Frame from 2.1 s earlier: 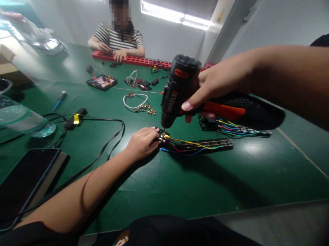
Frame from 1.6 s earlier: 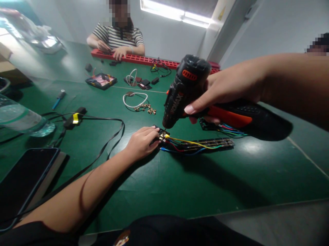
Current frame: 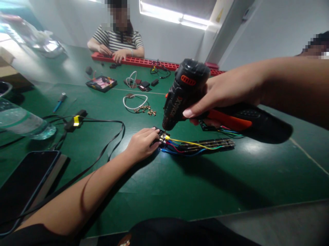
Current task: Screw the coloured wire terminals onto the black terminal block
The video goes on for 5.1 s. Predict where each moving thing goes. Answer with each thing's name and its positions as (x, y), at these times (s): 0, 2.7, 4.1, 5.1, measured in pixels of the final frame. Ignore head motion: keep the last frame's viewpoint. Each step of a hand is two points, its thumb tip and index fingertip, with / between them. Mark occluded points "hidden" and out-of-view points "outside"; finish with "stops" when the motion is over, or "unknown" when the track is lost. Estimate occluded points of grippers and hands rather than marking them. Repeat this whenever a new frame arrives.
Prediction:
black and orange cordless drill: (191, 96) (222, 104) (200, 170) (195, 175)
right hand: (181, 117)/(183, 119) (207, 117)/(197, 108) (207, 165)/(199, 152) (214, 173)/(196, 155)

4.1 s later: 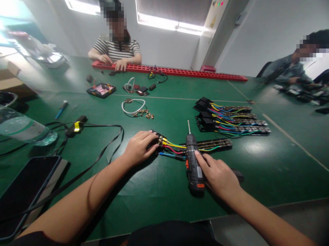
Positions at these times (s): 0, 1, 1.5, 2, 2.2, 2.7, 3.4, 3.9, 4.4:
black and orange cordless drill: (196, 171) (191, 176) stops
black terminal block assembly with coloured wires: (182, 148) (181, 149) (165, 144) stops
right hand: (205, 166)/(196, 153) (212, 174)/(193, 156) (167, 145)/(169, 144) (165, 143)/(167, 142) (166, 141)/(168, 143) (166, 142)/(168, 143) (165, 145)/(168, 143) (168, 142)/(169, 144) (169, 142)/(170, 144)

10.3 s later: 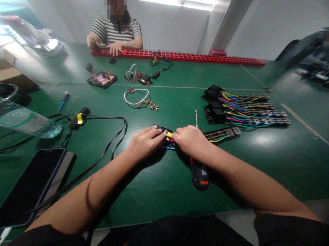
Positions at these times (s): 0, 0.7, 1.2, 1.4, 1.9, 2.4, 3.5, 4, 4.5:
black and orange cordless drill: (200, 172) (200, 172) (200, 172) (200, 172) (200, 172) (200, 172) (200, 166) (203, 166) hidden
black terminal block assembly with coloured wires: (172, 140) (172, 140) (174, 139) (173, 139) (171, 141) (170, 142) (186, 142) (188, 141) (190, 142)
right hand: (176, 137)/(178, 141) (177, 138)/(178, 140) (178, 138)/(180, 140) (176, 137)/(176, 137) (174, 139)/(169, 137) (174, 137)/(169, 136) (213, 167)/(203, 147) (215, 164)/(207, 146) unknown

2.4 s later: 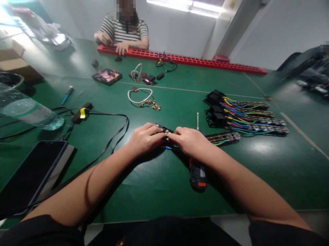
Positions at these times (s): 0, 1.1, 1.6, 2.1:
black terminal block assembly with coloured wires: (171, 142) (186, 144) (188, 143) (190, 143)
right hand: (175, 138)/(170, 137) (212, 170)/(203, 149) (214, 167)/(207, 148) unknown

